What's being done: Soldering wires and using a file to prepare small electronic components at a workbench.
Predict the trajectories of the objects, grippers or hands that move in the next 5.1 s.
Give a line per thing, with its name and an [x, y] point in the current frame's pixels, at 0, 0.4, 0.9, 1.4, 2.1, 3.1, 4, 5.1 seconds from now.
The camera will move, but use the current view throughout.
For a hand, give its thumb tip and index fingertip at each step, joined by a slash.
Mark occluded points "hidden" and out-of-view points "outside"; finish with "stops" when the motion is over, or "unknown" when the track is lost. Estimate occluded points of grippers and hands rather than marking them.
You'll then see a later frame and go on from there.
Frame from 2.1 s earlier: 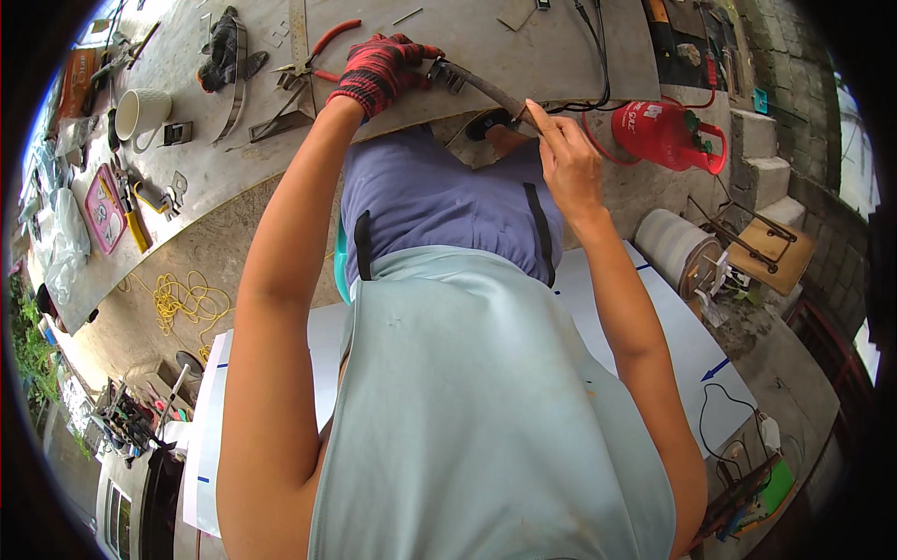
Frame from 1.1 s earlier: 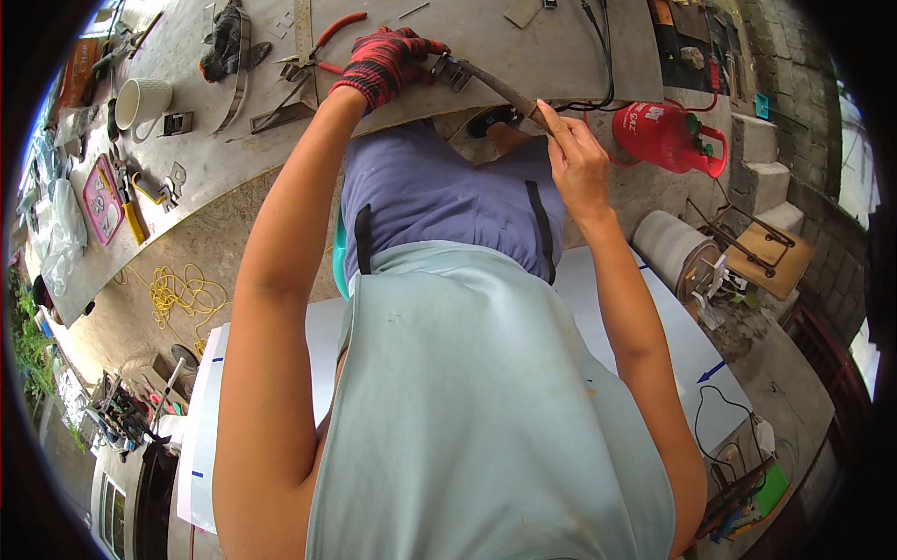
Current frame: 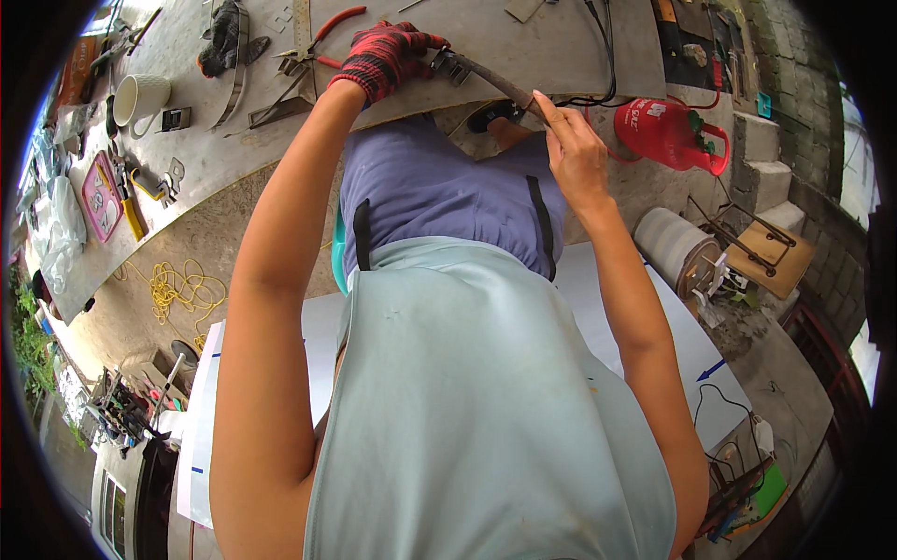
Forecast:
long dark metal hand tool with wooden handle: [505, 87] [505, 85] [509, 85] [509, 86] [508, 85] [509, 85] [691, 83] [709, 12]
left hand: [427, 75]/[443, 46] [426, 75]/[443, 45] [425, 73]/[443, 45] [425, 73]/[444, 46] [426, 75]/[443, 45] [425, 74]/[442, 46] [411, 84]/[427, 43] [356, 112]/[360, 94]
right hand: [552, 129]/[538, 92] [552, 128]/[537, 92] [555, 128]/[543, 90] [558, 125]/[539, 90] [557, 126]/[540, 91] [558, 125]/[543, 92] [675, 124]/[685, 113] [708, 29]/[715, 27]

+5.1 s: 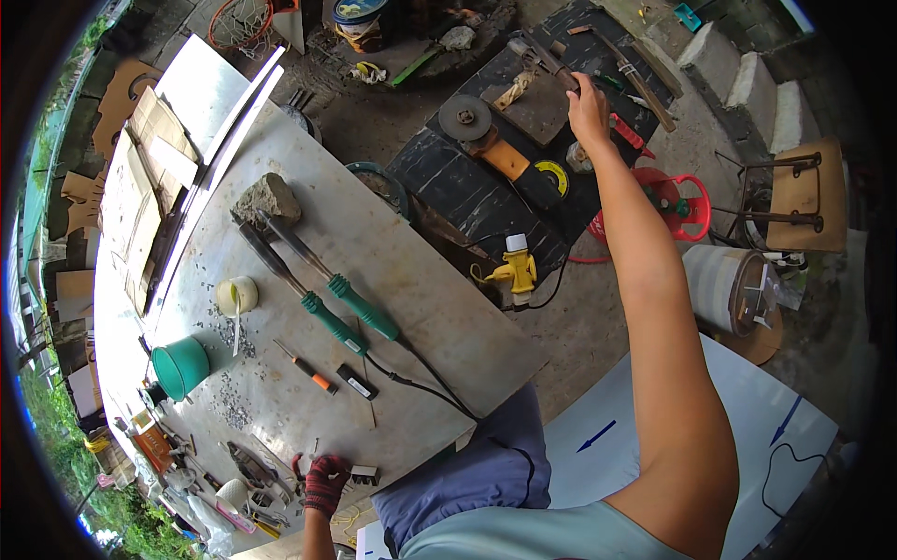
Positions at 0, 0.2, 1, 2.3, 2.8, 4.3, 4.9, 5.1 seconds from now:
three-dimensional metal letter E: [364, 476] [364, 476] [364, 476] [363, 483] [364, 556] outside outside [341, 552]
left hand: [349, 476]/[343, 468] [350, 479]/[345, 472] [350, 477]/[346, 472] [373, 458]/[358, 435] [383, 504]/[361, 493] [381, 528]/[350, 533] [384, 517]/[347, 522] [376, 479]/[342, 479]
right hand: [570, 92]/[574, 76] [566, 89]/[569, 73] [569, 90]/[573, 72] [514, 426]/[519, 406] [411, 542]/[403, 545] [408, 559]/[399, 558] [385, 550]/[379, 552] [392, 544]/[386, 545]

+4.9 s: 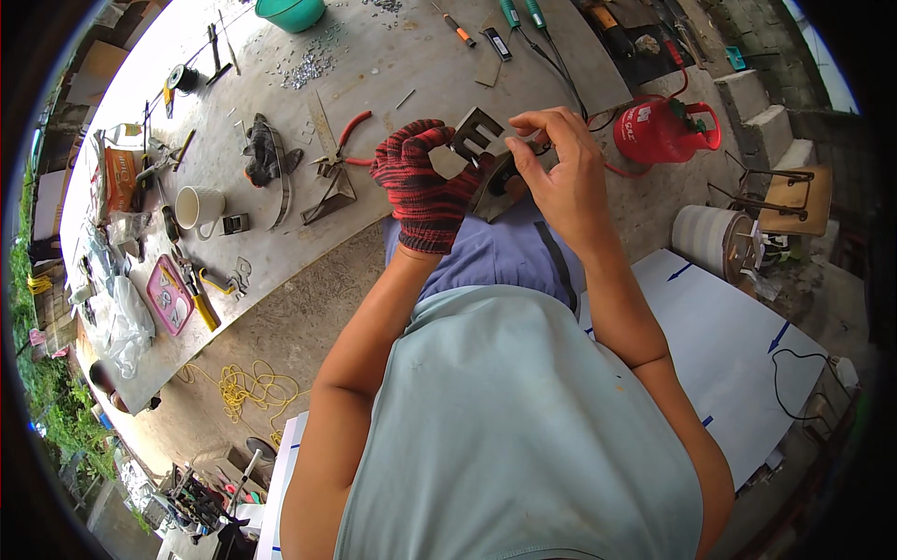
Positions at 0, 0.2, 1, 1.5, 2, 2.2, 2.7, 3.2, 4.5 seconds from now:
three-dimensional metal letter E: [475, 136] [449, 129] [436, 133] [443, 134] stops
short thin solder stick: [405, 99] [405, 99] [405, 99] [405, 99] [408, 97] [426, 109] [467, 136] [477, 140] [458, 171]
left hand: [485, 161]/[445, 134] [463, 150]/[428, 130] [431, 158]/[427, 117] [398, 130]/[385, 105] [397, 108]/[392, 104] [418, 119]/[424, 123] [456, 148]/[467, 146] [469, 153]/[477, 153] [464, 201]/[476, 188]
right hand: [516, 142]/[520, 125] [521, 147]/[525, 130] [526, 170]/[528, 160] [531, 172]/[532, 162] [535, 165]/[535, 155] [521, 138]/[520, 127] [471, 135]/[473, 132] [491, 139]/[481, 127] [476, 195]/[477, 186]

